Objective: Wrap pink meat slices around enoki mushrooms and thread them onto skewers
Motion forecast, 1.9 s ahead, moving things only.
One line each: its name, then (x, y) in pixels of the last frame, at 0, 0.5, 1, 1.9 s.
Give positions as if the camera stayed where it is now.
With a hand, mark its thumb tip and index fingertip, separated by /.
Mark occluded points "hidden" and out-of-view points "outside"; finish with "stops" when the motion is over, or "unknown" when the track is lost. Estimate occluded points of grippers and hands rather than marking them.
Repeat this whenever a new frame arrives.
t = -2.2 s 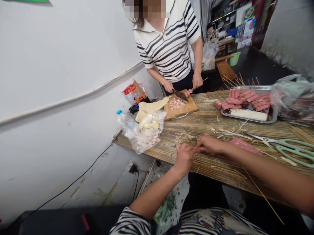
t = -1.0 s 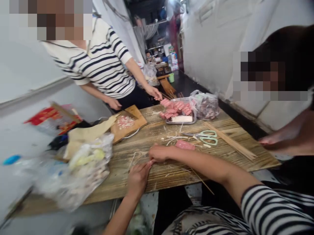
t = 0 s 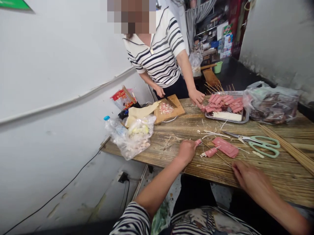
thin bamboo skewer: (230, 166) (229, 166) (228, 165) (224, 162)
right hand: (233, 167)/(234, 171) (233, 169)/(232, 170) (232, 168)/(230, 168) (230, 165)/(224, 164)

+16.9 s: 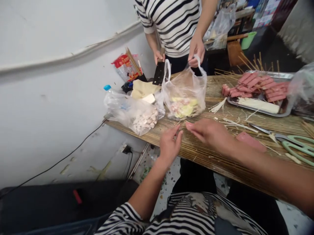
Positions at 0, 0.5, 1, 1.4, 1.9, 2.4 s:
pink meat slice: (189, 126) (192, 137) (197, 136) (198, 143) stops
left hand: (182, 132)/(182, 127) (195, 142)/(197, 139) (193, 132)/(198, 128) (226, 117)/(235, 113) unknown
right hand: (193, 132)/(190, 133) (272, 114)/(271, 114) (270, 111)/(273, 114) (272, 109)/(274, 113) unknown

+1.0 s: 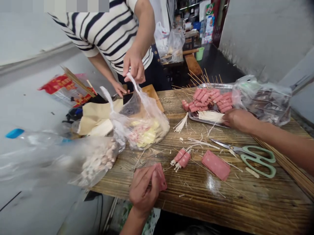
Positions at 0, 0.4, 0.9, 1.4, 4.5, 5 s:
pink meat slice: (159, 177) (161, 188) (161, 188) (161, 188) (161, 188) (156, 186)
small bunch of enoki mushrooms: hidden hidden hidden (226, 115) (240, 146) (167, 197)
left hand: (154, 173)/(158, 167) (182, 152)/(189, 146) unknown

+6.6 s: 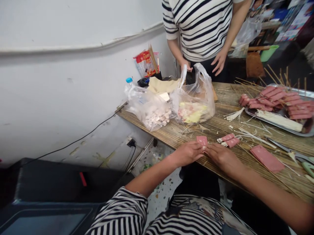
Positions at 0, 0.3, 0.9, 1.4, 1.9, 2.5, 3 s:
right hand: (207, 153)/(202, 152) (206, 152)/(201, 151) (206, 148)/(205, 153) (207, 147)/(205, 151) (207, 155)/(202, 150) (202, 149)/(203, 154) (204, 150)/(202, 151)

